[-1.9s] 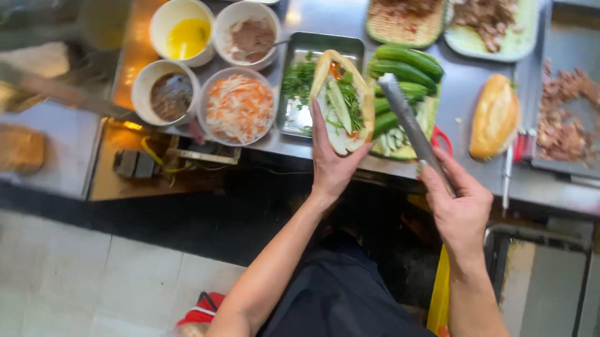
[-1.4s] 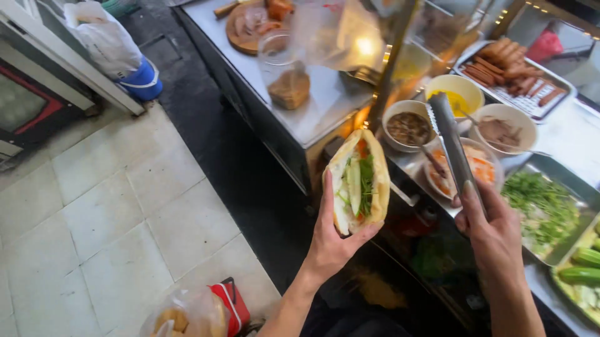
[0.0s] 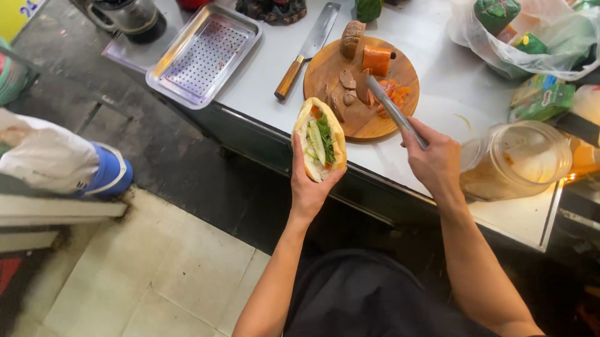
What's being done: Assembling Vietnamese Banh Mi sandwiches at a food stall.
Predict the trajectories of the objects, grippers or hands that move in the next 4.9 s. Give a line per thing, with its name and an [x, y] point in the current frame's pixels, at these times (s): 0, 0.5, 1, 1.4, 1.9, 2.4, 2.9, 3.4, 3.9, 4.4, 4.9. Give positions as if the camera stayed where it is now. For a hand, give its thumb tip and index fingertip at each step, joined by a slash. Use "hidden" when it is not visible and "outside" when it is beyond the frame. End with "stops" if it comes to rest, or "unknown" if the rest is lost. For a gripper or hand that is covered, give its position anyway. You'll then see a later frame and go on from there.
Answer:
filled banh mi baguette: [320, 139] [328, 116] [325, 108] [334, 106] [328, 98] [323, 101] [355, 115] outside outside outside outside
metal tongs: [396, 111] [385, 128] [389, 113] [398, 111] [364, 131] [392, 125] [461, 180] outside outside outside outside
brown pork roll slice: [363, 86] [363, 89] [332, 85] [342, 82] [333, 75] [327, 77] [372, 86] outside outside outside outside
orange-edged meat slice: hidden hidden [375, 87] [385, 92] [334, 98] [330, 105] [362, 120] outside outside outside outside
brown pork roll slice: hidden hidden hidden [367, 83] [367, 83] [371, 85] [346, 142] outside outside outside outside
left hand: [343, 170]/[295, 131] [340, 154]/[309, 101] [338, 144]/[304, 94] [346, 142]/[314, 90] [346, 136]/[308, 83] [341, 138]/[301, 86] [358, 168]/[330, 91] outside outside outside outside
right hand: [404, 131]/[406, 118] [395, 151]/[398, 140] [391, 135]/[403, 121] [400, 134]/[410, 120] [375, 152]/[380, 139] [395, 145]/[403, 132] [452, 225]/[477, 204] outside outside outside outside

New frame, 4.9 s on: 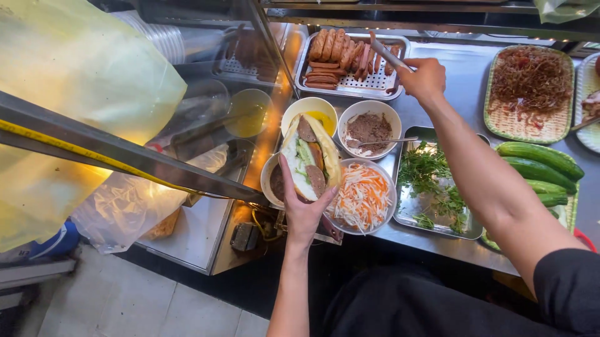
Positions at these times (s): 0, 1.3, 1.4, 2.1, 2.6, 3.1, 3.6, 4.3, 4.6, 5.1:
filled banh mi baguette: [310, 158] [282, 186] [284, 185] [302, 178] [300, 176] [279, 206] [258, 222] [240, 241] [239, 242] [249, 237]
metal tongs: [393, 59] [342, 235] [345, 238] [293, 232] [290, 241] [395, 214] [351, 258] stops
sauce ladle with brown handle: [323, 222] [323, 222] [323, 222] [323, 222] [323, 222] [323, 222] [323, 222] [292, 207] [289, 197] [319, 178]
brown pork roll slice: [307, 130] [277, 161] [279, 160] hidden hidden hidden hidden hidden hidden hidden
orange-edged meat slice: [316, 154] [293, 181] [295, 180] hidden hidden hidden hidden hidden hidden hidden
brown pork roll slice: [316, 180] [289, 212] [291, 212] [309, 207] hidden hidden hidden hidden hidden hidden
sausage strip: [371, 58] [283, 180] [286, 179] hidden hidden hidden hidden hidden hidden hidden
bunch of pickled carrot and daikon: hidden [330, 196] [330, 196] [300, 160] [302, 170] [285, 201] [267, 216] [251, 238] [250, 237] [260, 230]
left hand: [334, 189]/[283, 153] [308, 218]/[254, 184] [310, 217]/[257, 182] [333, 216]/[274, 177] [332, 212]/[271, 173] [307, 244]/[250, 206] [253, 261]/[234, 222] [225, 283]/[219, 240] [223, 280]/[219, 240] [232, 271]/[230, 234]
right hand: [397, 70]/[402, 63] [384, 234]/[385, 216] [389, 239]/[392, 218] [351, 233]/[358, 207] [353, 247]/[357, 221] [413, 235]/[434, 215] [338, 254]/[346, 215] [290, 229]/[293, 218] [296, 218]/[295, 207] [335, 191]/[334, 182]

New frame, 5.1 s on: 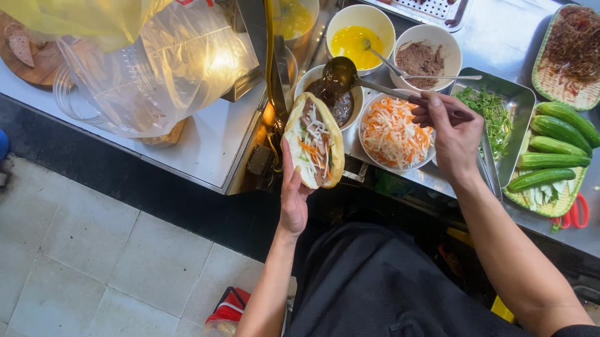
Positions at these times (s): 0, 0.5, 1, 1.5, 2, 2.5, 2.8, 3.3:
filled banh mi baguette: [313, 140] [329, 82] [328, 115] [314, 140] [361, 151] outside outside outside
sauce ladle with brown handle: [389, 91] [428, 118] [407, 102] [377, 111] [352, 111] [332, 111] stops
bunch of pickled carrot and daikon: [314, 140] [325, 60] [330, 110] [315, 137] [356, 151] [578, 229] outside hidden
left hand: [296, 173]/[284, 138] [289, 110]/[296, 79] [272, 153]/[292, 106] [259, 168]/[283, 132] [304, 181]/[324, 139] outside/[597, 232] outside outside
right hand: [430, 97]/[421, 91] [500, 131]/[484, 130] [465, 147]/[463, 131] [394, 143]/[394, 128] [404, 167]/[408, 144] [556, 261]/outside outside [592, 243]/outside

